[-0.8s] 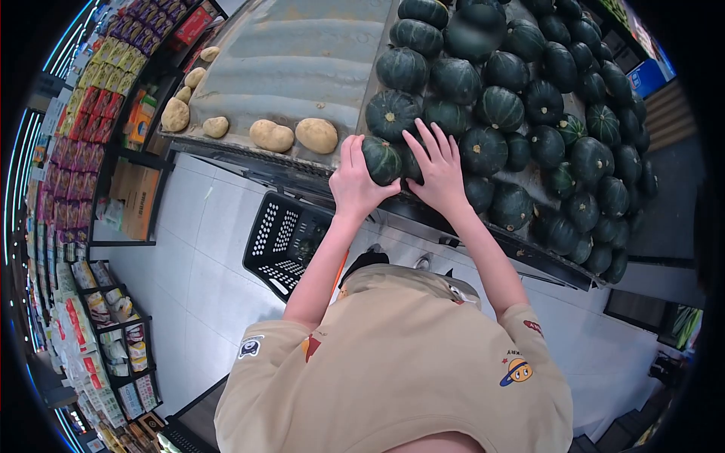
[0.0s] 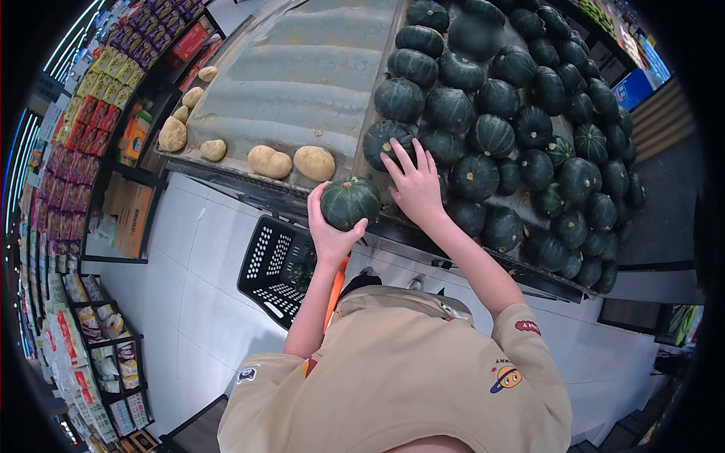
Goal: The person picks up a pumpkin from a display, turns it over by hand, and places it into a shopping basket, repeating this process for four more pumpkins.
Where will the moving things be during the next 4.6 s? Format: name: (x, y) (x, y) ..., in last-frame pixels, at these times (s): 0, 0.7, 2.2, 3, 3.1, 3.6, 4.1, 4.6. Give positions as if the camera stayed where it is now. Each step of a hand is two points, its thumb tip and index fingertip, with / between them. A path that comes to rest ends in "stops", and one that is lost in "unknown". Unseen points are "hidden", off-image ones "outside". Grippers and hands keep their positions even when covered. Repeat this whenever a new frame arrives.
dark green pumpkin: (350, 203) (358, 176) (418, 185) (407, 187) (406, 187) (407, 195) (391, 246) (322, 322)
left hand: (361, 220)/(327, 185) (346, 197)/(343, 168) (422, 220)/(391, 156) (413, 205)/(390, 156) (381, 188)/(400, 168) (363, 195)/(412, 184) (351, 248)/(380, 229) (320, 325)/(308, 314)
right hand: (396, 187)/(385, 157) (398, 187)/(393, 159) (450, 182)/(435, 156) (432, 202)/(433, 165) (427, 204)/(434, 163) (411, 236)/(435, 169) (390, 282)/(396, 209) (343, 336)/(311, 299)

